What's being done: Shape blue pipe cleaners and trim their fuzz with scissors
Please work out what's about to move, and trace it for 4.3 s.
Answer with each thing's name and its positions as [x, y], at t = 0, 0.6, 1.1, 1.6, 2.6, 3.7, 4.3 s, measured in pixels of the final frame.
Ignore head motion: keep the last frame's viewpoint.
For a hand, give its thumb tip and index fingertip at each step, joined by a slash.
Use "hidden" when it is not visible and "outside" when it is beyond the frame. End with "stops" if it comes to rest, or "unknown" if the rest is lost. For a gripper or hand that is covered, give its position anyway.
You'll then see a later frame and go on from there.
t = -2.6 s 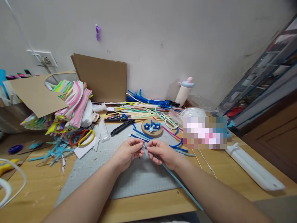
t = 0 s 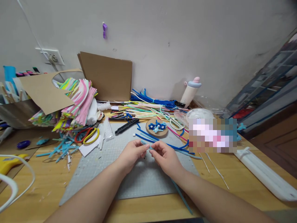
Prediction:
light blue pipe cleaner: [174, 183] [169, 178] [167, 175] [164, 178] [177, 171] [138, 139] [143, 144]
left hand: [151, 146]/[148, 149] [151, 144]/[148, 150] [151, 144]/[145, 151] [152, 145]/[149, 151] [145, 138]/[142, 143] [143, 137]/[140, 144] [145, 144]/[142, 146]
right hand: [149, 150]/[151, 150] [151, 146]/[151, 152] [151, 150]/[150, 152] [151, 147]/[152, 151] [147, 145]/[145, 145] [142, 156]/[142, 158] [148, 146]/[142, 147]

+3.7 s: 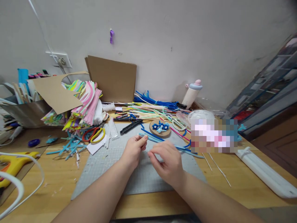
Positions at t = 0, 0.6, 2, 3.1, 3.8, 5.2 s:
light blue pipe cleaner: [145, 138] [149, 142] [153, 153] [154, 154] [154, 152] [164, 176]
left hand: [149, 136]/[146, 142] [152, 141]/[148, 144] [154, 154]/[151, 153] [154, 155]/[152, 156] [157, 153]/[153, 154] [153, 143]/[149, 148]
right hand: [149, 153]/[149, 155] [154, 144]/[149, 145] [158, 156]/[158, 159] [164, 158]/[156, 156] [159, 152]/[158, 156] [150, 147]/[151, 150]

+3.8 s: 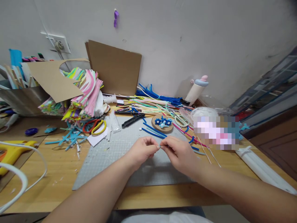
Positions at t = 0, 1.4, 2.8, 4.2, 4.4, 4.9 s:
light blue pipe cleaner: [159, 147] [169, 171] [178, 172] [186, 166] [185, 166] [178, 162]
left hand: [162, 148]/[158, 148] [157, 138]/[153, 142] [160, 144]/[157, 146] [157, 136]/[153, 137] [157, 137]/[154, 138] [151, 129]/[150, 127]
right hand: [164, 146]/[163, 150] [155, 141]/[155, 144] [156, 142]/[159, 144] [161, 142]/[163, 146] [161, 143]/[162, 146] [159, 139]/[160, 144]

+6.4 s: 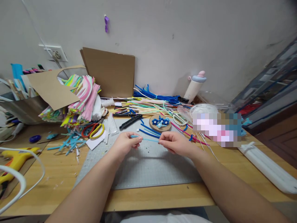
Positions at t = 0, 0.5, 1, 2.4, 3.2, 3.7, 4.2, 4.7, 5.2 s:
light blue pipe cleaner: [155, 140] [139, 179] [89, 190] [101, 187] [100, 189] [98, 189] [97, 188] [94, 190] [95, 191]
left hand: [145, 138]/[141, 141] [113, 180]/[110, 187] [52, 203]/[50, 195] [74, 204]/[77, 190] [73, 203]/[76, 191] [72, 203]/[77, 190] [72, 205]/[77, 191] stops
right hand: [159, 143]/[162, 146] [153, 185]/[146, 178] [94, 191]/[87, 193] [115, 186]/[104, 189] [116, 188]/[102, 191] [114, 190]/[110, 194] [109, 185]/[99, 192] [108, 189]/[97, 196] [109, 189]/[101, 195]

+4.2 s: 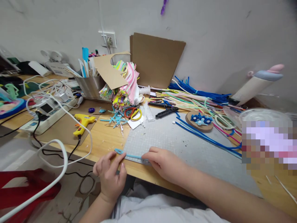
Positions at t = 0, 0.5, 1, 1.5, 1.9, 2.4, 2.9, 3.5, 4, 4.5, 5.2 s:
light blue pipe cleaner: [140, 158] [138, 159] [139, 159] [137, 159] [136, 159] [147, 147] [203, 140] [199, 151] [194, 152] [195, 147] [214, 145]
left hand: [121, 163]/[125, 155] [121, 163]/[125, 155] [121, 163]/[125, 155] [121, 163]/[125, 155] [121, 163]/[125, 155] [142, 158]/[146, 147] [203, 146]/[201, 147] [203, 153]/[199, 152] [195, 152]/[193, 154] [197, 147]/[194, 149] [199, 144]/[197, 144]
right hand: [152, 159]/[143, 161] [151, 162]/[141, 164] [152, 162]/[144, 164] [145, 162]/[147, 164] [145, 160]/[145, 161] [153, 150]/[152, 154] [208, 142]/[207, 145] [203, 152]/[204, 154] [199, 152]/[199, 155] [199, 148]/[198, 149] [214, 130]/[205, 140]

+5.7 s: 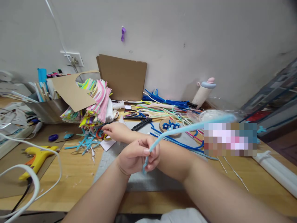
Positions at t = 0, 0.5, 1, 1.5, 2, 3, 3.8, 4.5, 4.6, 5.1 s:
light blue pipe cleaner: [174, 131] [170, 121] [168, 119] [172, 136] [176, 145] [167, 143] [167, 145] [141, 186] [132, 188] [97, 190]
short looped light blue pipe cleaner piece: hidden hidden hidden hidden [149, 167] [145, 139] stops
scissors with red and yellow handles: [102, 134] [113, 126] [172, 136] [182, 170] [180, 174] [180, 168] stops
left hand: [150, 152]/[151, 155] [144, 148]/[143, 151] [153, 141]/[150, 143] [166, 147]/[162, 150] [165, 155]/[163, 157] [139, 130]/[136, 128] [167, 148]/[164, 147] [135, 186]/[139, 189] [126, 192]/[130, 193] [88, 208]/[88, 198]
right hand: [104, 133]/[102, 133] [105, 121]/[105, 122] [167, 135]/[163, 134] [173, 181]/[184, 174] [169, 174]/[178, 183] [166, 143]/[165, 141] [167, 142]/[171, 141] [147, 187]/[145, 190] [138, 188]/[136, 192] [110, 185]/[109, 190]

